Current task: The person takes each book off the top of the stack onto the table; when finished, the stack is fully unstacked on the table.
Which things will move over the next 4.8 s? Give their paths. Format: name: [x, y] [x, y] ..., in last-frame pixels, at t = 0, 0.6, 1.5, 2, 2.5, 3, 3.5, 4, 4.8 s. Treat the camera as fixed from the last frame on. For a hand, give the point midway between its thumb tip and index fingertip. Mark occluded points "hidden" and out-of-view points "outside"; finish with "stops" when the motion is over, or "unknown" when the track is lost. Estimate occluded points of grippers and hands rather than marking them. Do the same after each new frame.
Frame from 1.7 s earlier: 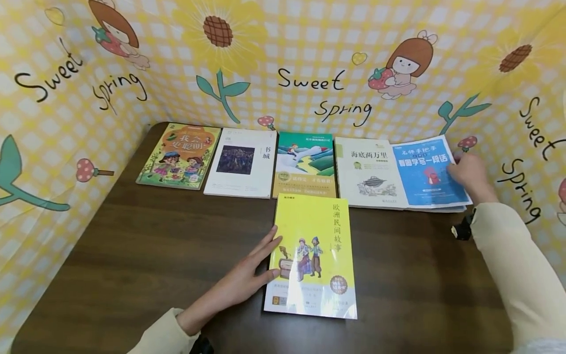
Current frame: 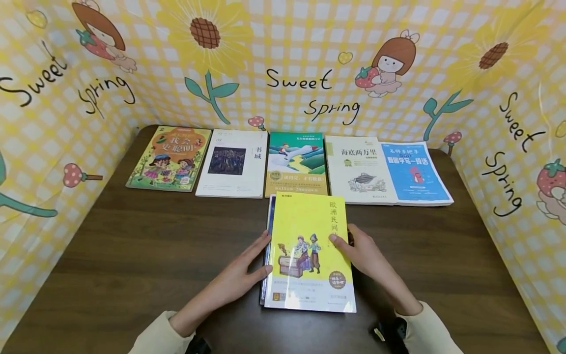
yellow folk tales book: [310, 252] [322, 256] [379, 255] [446, 263] [452, 260] [447, 258] stops
dark blue fantasy book: [268, 246] [268, 246] [268, 246] [268, 246] [268, 246] [268, 246] [268, 246] [268, 246] [304, 250]
right hand: [323, 232] [340, 235] [402, 229] [467, 235] [468, 237] [462, 239] [460, 234] [455, 221] [322, 231]

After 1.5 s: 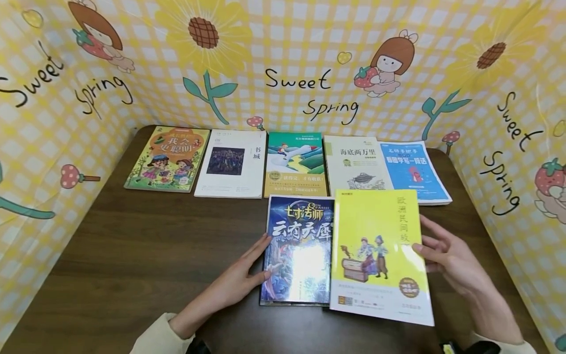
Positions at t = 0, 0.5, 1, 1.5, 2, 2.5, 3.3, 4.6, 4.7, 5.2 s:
yellow folk tales book: [379, 255] [445, 262] [452, 259] [447, 257] stops
dark blue fantasy book: [298, 250] [298, 250] [298, 250] [298, 250] [298, 250] [298, 250] [304, 250] [300, 251] [304, 252] [320, 254]
right hand: [402, 228] [466, 234] [466, 236] [461, 238] [459, 233] [454, 220] [321, 231] [314, 234] [317, 236] [337, 239]

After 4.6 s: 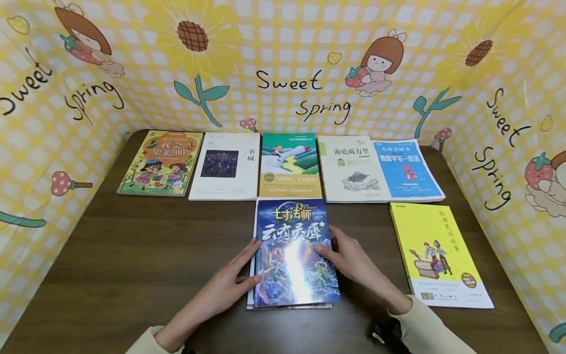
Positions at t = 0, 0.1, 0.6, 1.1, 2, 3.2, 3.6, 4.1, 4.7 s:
dark blue fantasy book: [295, 252] [300, 252] [316, 253] [371, 235] [366, 249] stops
right hand: [309, 235] [312, 236] [333, 239] [391, 221] [381, 240] [330, 241] [311, 249] [307, 252] unknown

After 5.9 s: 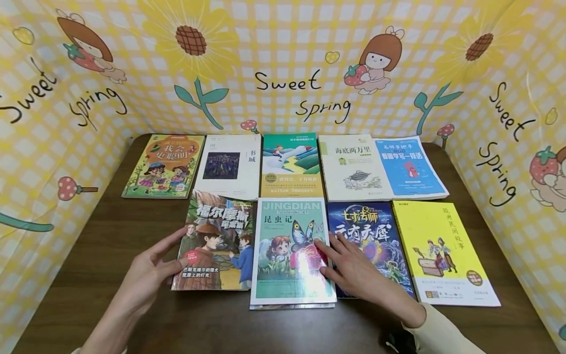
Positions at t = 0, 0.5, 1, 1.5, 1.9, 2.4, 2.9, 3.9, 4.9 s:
green butterfly cover book: [293, 250] [293, 250] [293, 250] [293, 250] [293, 250] [293, 250] [293, 250] [294, 245] [190, 229]
left hand: [182, 242] [180, 244] [180, 248] [178, 250] [181, 252] [227, 257] [257, 253] [254, 237] [144, 228]

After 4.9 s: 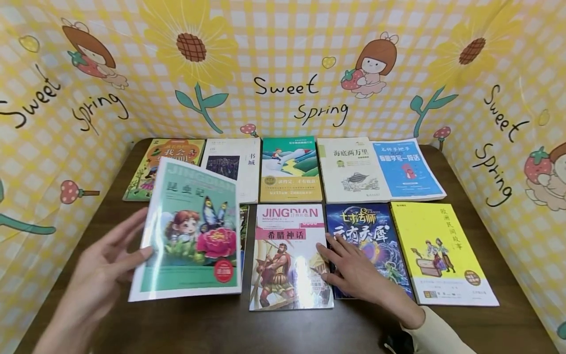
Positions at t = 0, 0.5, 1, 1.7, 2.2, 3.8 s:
green butterfly cover book: [190, 230] [136, 240] [117, 253] [126, 255] [133, 258] hidden
left hand: [145, 229] [85, 234] [69, 246] [80, 251] [101, 260] unknown

